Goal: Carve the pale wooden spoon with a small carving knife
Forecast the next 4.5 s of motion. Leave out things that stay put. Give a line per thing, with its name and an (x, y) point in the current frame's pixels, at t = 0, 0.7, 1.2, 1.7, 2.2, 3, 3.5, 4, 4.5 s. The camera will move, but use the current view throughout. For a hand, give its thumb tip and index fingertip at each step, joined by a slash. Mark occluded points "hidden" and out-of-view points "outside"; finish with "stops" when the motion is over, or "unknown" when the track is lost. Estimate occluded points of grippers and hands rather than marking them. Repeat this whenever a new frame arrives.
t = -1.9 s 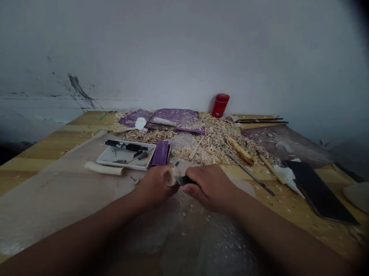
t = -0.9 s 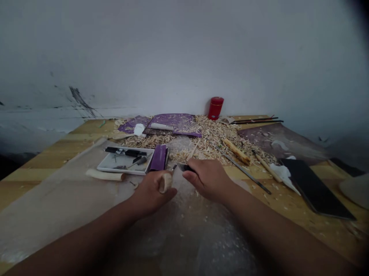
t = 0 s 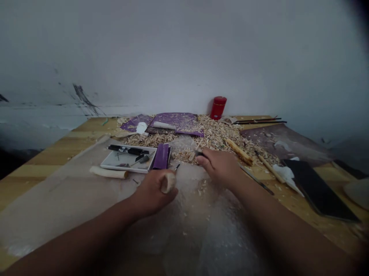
pale wooden spoon: (168, 182) (172, 182) (170, 176) (141, 152) (119, 263) (122, 210) (124, 175) (154, 189) (180, 201)
black and yellow carving knife: (199, 154) (184, 184) (197, 155) (199, 159) (200, 155) (171, 164) (276, 170) (271, 193) (246, 183)
translucent bubble wrap sheet: (176, 224) (176, 224) (176, 224) (176, 224) (176, 224) (176, 205) (176, 189) (188, 188) (195, 224)
left hand: (175, 192)/(167, 194) (174, 191)/(174, 191) (179, 185)/(169, 186) (152, 158)/(145, 157) (124, 272)/(129, 257) unknown
right hand: (199, 157)/(204, 160) (180, 193)/(185, 185) (197, 157)/(202, 160) (197, 162)/(202, 162) (199, 162)/(198, 159) (174, 173)/(173, 164) (264, 175)/(261, 165) (262, 197)/(254, 174) (245, 188)/(239, 178)

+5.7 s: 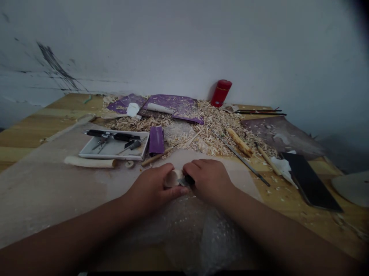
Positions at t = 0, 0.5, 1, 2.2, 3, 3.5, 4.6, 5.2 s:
black and yellow carving knife: (188, 179) (187, 179) (188, 169) (186, 172) (188, 178) (186, 173) (187, 177) (194, 169)
left hand: (185, 190)/(171, 183) (184, 188)/(168, 183) (183, 185)/(169, 182) (185, 180)/(173, 176) (184, 184)/(173, 180) (188, 185)/(177, 184) (187, 184)/(177, 181) (186, 189)/(170, 187)
right hand: (188, 179)/(188, 175) (188, 171)/(189, 170) (200, 157)/(200, 158) (185, 162)/(190, 165) (186, 177)/(189, 174) (186, 165)/(189, 165) (182, 173)/(186, 170) (189, 167)/(191, 168)

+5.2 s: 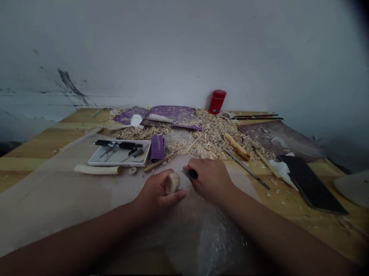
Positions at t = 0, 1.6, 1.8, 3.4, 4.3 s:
pale wooden spoon: (172, 182) (171, 177) (169, 174) (174, 214) (171, 173)
black and yellow carving knife: (192, 173) (188, 164) (188, 164) (183, 165) (180, 183)
left hand: (184, 191)/(170, 190) (169, 174)/(182, 182) (170, 178)/(177, 185) (179, 218)/(177, 208) (168, 185)/(175, 185)
right hand: (187, 171)/(190, 172) (186, 170)/(186, 163) (186, 171)/(186, 165) (184, 171)/(187, 175) (177, 190)/(184, 188)

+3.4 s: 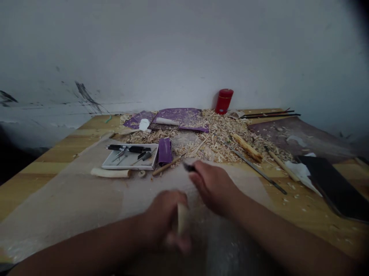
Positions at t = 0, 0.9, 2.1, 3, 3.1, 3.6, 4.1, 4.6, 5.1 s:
pale wooden spoon: (182, 219) (178, 177) (185, 184) (187, 188) (188, 187) (188, 186) (184, 182) (185, 184) (187, 189)
black and yellow carving knife: (190, 168) (187, 187) (197, 185) (203, 175) (201, 184) (199, 187) (195, 181) (199, 176) (197, 188)
left hand: (188, 223)/(185, 212) (176, 189)/(183, 189) (185, 182)/(183, 193) (187, 185)/(182, 199) (188, 185)/(182, 197) (187, 185)/(181, 196) (186, 182)/(180, 192) (185, 182)/(180, 193) (186, 188)/(183, 199)
right hand: (191, 175)/(194, 178) (185, 194)/(192, 192) (196, 187)/(197, 186) (197, 173)/(200, 175) (195, 182)/(197, 181) (196, 186)/(197, 186) (190, 174)/(194, 176) (198, 170)/(201, 170) (192, 183)/(193, 183)

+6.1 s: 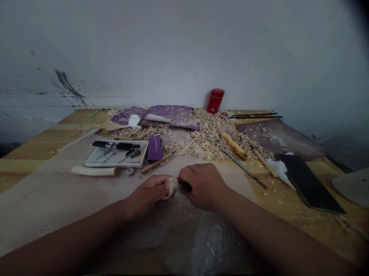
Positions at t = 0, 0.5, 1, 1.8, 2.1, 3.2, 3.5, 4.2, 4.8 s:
pale wooden spoon: (171, 187) (177, 182) (174, 182) (175, 183) (174, 182) (174, 182) (179, 197) (174, 186) (179, 207)
black and yellow carving knife: (186, 186) (191, 178) (187, 181) (185, 179) (184, 176) (185, 181) (206, 151) (187, 185) (202, 154)
left hand: (174, 186)/(172, 196) (177, 183)/(172, 193) (177, 184)/(169, 196) (176, 185)/(167, 196) (178, 182)/(169, 193) (177, 185)/(168, 198) (181, 197)/(169, 212) (178, 188)/(167, 200) (185, 210)/(171, 223)
right hand: (182, 187)/(182, 183) (188, 177)/(185, 174) (186, 178)/(187, 177) (184, 172)/(187, 173) (183, 169)/(187, 169) (179, 175)/(183, 177) (204, 155)/(205, 155) (183, 182)/(184, 181) (199, 157)/(200, 158)

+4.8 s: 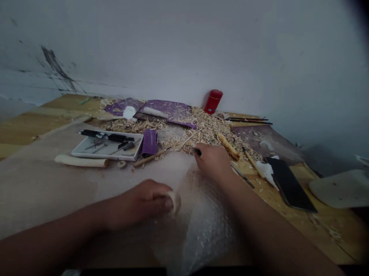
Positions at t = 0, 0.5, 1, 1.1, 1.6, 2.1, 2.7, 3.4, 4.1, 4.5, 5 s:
pale wooden spoon: (174, 202) (170, 181) (169, 186) (169, 185) (164, 175) (159, 155) (155, 163) (162, 173) (159, 174) (160, 171) (159, 175)
black and yellow carving knife: (197, 152) (184, 180) (180, 181) (179, 179) (188, 160) (185, 168) (185, 168) (182, 165) (176, 171) (172, 175) (169, 179)
left hand: (179, 204)/(165, 217) (172, 182)/(165, 192) (172, 188)/(162, 200) (172, 187)/(162, 200) (169, 179)/(162, 185) (164, 163)/(163, 165) (165, 172)/(166, 163) (169, 178)/(168, 179) (165, 186)/(164, 181) (168, 183)/(167, 177) (169, 184)/(167, 187)
right hand: (194, 155)/(195, 156) (180, 179)/(179, 177) (177, 179)/(175, 178) (177, 176)/(175, 175) (188, 162)/(189, 162) (188, 172)/(187, 166) (188, 171)/(188, 166) (181, 169)/(183, 164) (172, 175)/(178, 173) (170, 181)/(176, 178) (169, 182)/(178, 178)

